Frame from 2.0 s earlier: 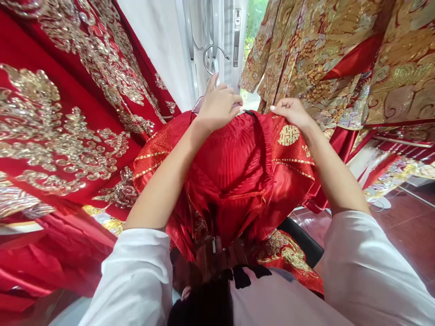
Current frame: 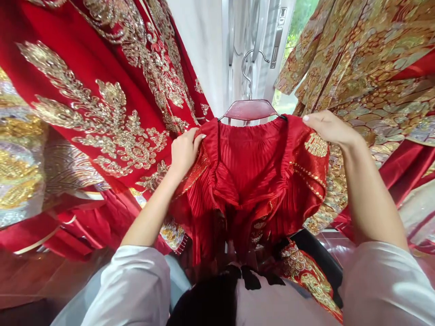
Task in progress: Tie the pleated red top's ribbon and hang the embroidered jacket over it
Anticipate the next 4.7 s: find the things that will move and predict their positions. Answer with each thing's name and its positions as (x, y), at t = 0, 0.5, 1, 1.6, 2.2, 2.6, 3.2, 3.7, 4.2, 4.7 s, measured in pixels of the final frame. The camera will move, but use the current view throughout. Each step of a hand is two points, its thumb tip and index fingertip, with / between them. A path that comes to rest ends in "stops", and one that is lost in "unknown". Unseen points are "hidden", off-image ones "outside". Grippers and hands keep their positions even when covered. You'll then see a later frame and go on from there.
pleated red top with ribbon: (245, 186) (240, 186) (245, 186) (244, 178) (247, 178) (248, 173) (248, 173) (246, 168) stops
left hand: (205, 131)/(202, 133) (214, 125)/(205, 134) (220, 121)/(211, 132) (228, 216)/(230, 213) (238, 224)/(240, 225) unknown
right hand: (298, 119)/(299, 132) (289, 123)/(282, 121) (284, 117)/(281, 123) (249, 210)/(247, 214) (236, 218)/(238, 229) (239, 209)/(237, 217) (238, 198)/(239, 205) (241, 186)/(241, 193) (244, 179)/(242, 190) (237, 182)/(243, 179)

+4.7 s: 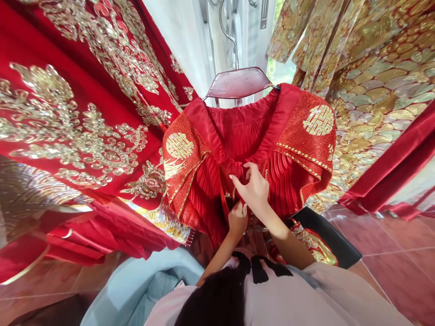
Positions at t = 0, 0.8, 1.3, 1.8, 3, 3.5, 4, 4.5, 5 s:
pleated red top with ribbon: (241, 158) (244, 163) (244, 164) (243, 166) (245, 165) (247, 168) (247, 167) (247, 170) (244, 170)
left hand: (243, 205)/(247, 207) (231, 192)/(236, 202) (234, 204)/(240, 209) (224, 199)/(229, 196) (204, 195)/(198, 193) (208, 176)/(208, 181) (242, 159)/(233, 152) (237, 148)/(233, 145) (219, 148)/(225, 150)
right hand: (236, 175)/(243, 170) (244, 193)/(245, 195) (248, 193)/(248, 200) (239, 201)/(240, 207) (242, 201)/(243, 208) (279, 173)/(274, 166) (261, 154)/(260, 150) (254, 142)/(258, 143) (268, 154)/(268, 155)

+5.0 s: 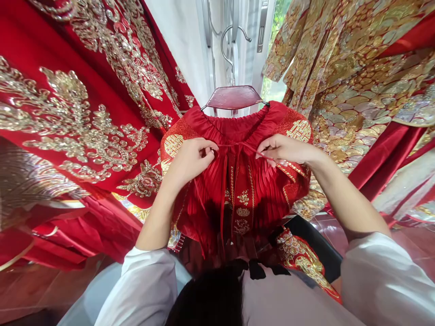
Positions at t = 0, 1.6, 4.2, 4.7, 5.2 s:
pleated red top with ribbon: (236, 172) (238, 177) (245, 162) stops
red jacket with gold embroidery: (299, 258) (299, 258) (307, 265) (318, 260) (237, 233)
left hand: (214, 151)/(219, 152) (227, 140)/(224, 144) (300, 247)/(292, 241) (286, 251)/(279, 248) (210, 243)/(200, 232)
right hand: (258, 158)/(257, 159) (245, 134)/(249, 143) (292, 232)/(288, 225) (313, 239)/(320, 243) (273, 230)/(242, 225)

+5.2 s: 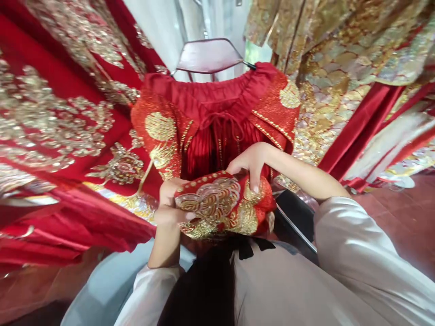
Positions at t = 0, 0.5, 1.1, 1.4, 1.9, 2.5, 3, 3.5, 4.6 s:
red jacket with gold embroidery: (221, 205) (202, 202) (181, 190) (172, 183) (152, 179) (162, 173) (179, 160) (175, 165) (184, 159)
dark red hanger with metal hook: (208, 56) (208, 56) (208, 56) (208, 56) (208, 56) (208, 56) (208, 56) (217, 58) (217, 59)
left hand: (194, 218)/(185, 210) (160, 209)/(165, 193) (163, 180)/(169, 165) (140, 177)/(148, 174) (109, 147)/(128, 155) (124, 98)/(161, 106) unknown
right hand: (258, 199)/(230, 200) (216, 172)/(208, 181) (145, 149)/(147, 144) (156, 156)/(158, 143) (145, 125)/(158, 118) (163, 111)/(176, 114) (193, 97)/(204, 105) (190, 104)/(199, 111) (218, 84)/(218, 95)

